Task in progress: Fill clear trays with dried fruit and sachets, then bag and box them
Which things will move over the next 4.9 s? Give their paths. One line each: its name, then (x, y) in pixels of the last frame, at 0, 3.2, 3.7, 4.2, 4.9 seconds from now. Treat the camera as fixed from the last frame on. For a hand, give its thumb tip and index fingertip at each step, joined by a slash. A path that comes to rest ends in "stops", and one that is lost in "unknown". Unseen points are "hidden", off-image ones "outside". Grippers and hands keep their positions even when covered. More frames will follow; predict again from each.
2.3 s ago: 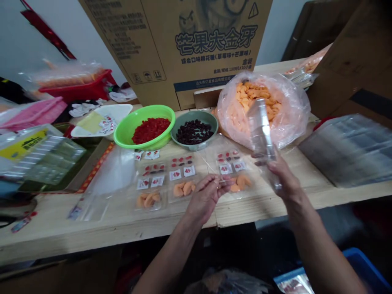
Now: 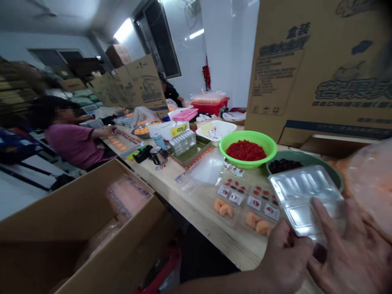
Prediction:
left hand: (324, 238)/(315, 221) (178, 180)/(180, 177) (180, 179)/(179, 172) (171, 169)/(170, 172) (239, 207)/(236, 192)

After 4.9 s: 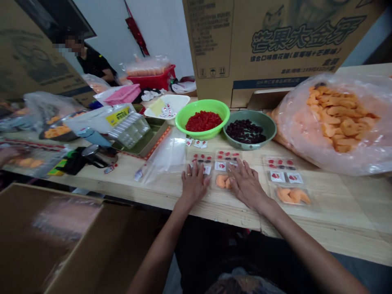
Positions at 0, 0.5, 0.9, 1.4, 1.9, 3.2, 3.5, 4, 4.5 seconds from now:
clear tray of dried fruit and sachets: (200, 170) (204, 179) (213, 183) (209, 186) stops
clear tray of dried fruit and sachets: (227, 170) (233, 175) (242, 183) (245, 180) stops
clear plastic bag: hidden hidden hidden (169, 157) (169, 159) (177, 168) (177, 169) (180, 164) (174, 169)
left hand: (208, 178)/(202, 165) (216, 184)/(205, 172) (204, 177)/(201, 165) (179, 167)/(179, 172) (179, 179)/(167, 164) (185, 179)/(183, 179) (167, 180)/(173, 179) (179, 181)/(182, 174) (189, 184)/(192, 180)
right hand: (233, 179)/(229, 165) (228, 182)/(224, 166) (241, 182)/(238, 169) (198, 175)/(192, 170) (189, 165)/(185, 162) (192, 172)/(192, 170) (198, 170)/(194, 171) (197, 167)/(191, 163) (197, 171)/(198, 173)

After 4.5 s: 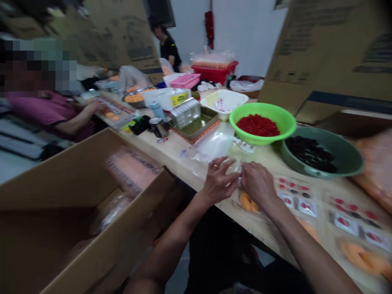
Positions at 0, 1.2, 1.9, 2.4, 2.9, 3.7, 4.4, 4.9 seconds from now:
clear tray of dried fruit and sachets: (252, 191) (250, 188) (246, 185) (274, 233) (272, 215) (268, 209) (254, 195) (252, 191)
clear plastic bag: (225, 160) (232, 166) (230, 163) (238, 155) (249, 155) (248, 157) (247, 160) (243, 157)
left hand: (238, 181)/(243, 177) (228, 190)/(238, 175) (224, 185)/(233, 170) (225, 173)/(239, 155) (232, 181)/(254, 167) (233, 180)/(246, 165) (240, 175)/(236, 163) (231, 168)/(234, 163)
right hand: (247, 171)/(245, 173) (269, 190)/(267, 182) (254, 179)/(250, 173) (285, 213)/(270, 196) (283, 202)/(268, 186) (281, 199)/(268, 178) (263, 187)/(257, 179) (254, 173)/(251, 159)

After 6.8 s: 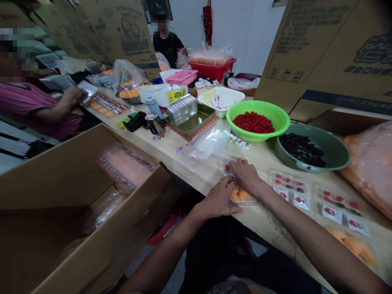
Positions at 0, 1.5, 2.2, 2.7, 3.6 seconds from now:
clear tray of dried fruit and sachets: (238, 181) (230, 164) (234, 158) (232, 157) (238, 164)
clear plastic bag: (233, 170) (232, 158) (235, 154) (233, 154) (238, 162)
left hand: (243, 214)/(239, 193) (231, 188)/(225, 169) (224, 177)/(229, 169) (228, 178)/(223, 161) (229, 196)/(230, 180)
right hand: (233, 174)/(232, 166) (239, 176)/(236, 162) (228, 177)/(224, 173) (232, 156)/(229, 150) (234, 187)/(226, 181)

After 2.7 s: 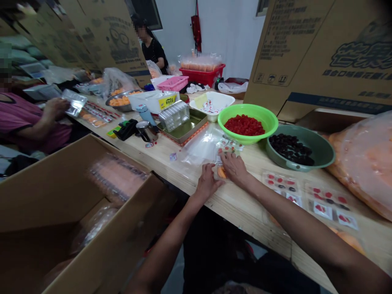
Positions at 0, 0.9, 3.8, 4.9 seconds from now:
clear tray of dried fruit and sachets: (225, 162) (231, 168) hidden hidden
clear tray of dried fruit and sachets: (284, 198) (284, 198) (284, 198) (272, 197)
clear plastic bag: (226, 158) (231, 166) hidden hidden
left hand: (222, 182)/(216, 166) (224, 201)/(224, 185) (52, 175)/(55, 180) (219, 186)/(220, 179)
right hand: (225, 161)/(222, 154) (228, 192)/(220, 187) (230, 224)/(216, 224) (276, 194)/(277, 180)

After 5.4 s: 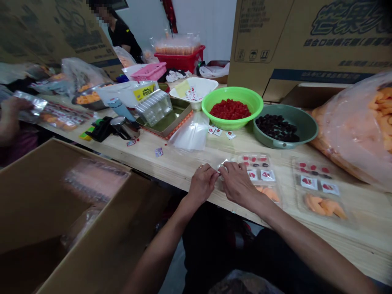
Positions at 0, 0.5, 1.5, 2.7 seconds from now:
clear tray of dried fruit and sachets: (260, 179) (260, 179) (260, 179) (266, 189)
clear plastic bag: (217, 163) (215, 163) (212, 153) (219, 163)
left hand: (216, 172)/(216, 178) (201, 173)/(206, 175) (201, 177)/(214, 160) (209, 169)/(216, 159)
right hand: (228, 180)/(221, 174) (233, 171)/(227, 170) (233, 165)/(232, 148) (269, 176)/(261, 165)

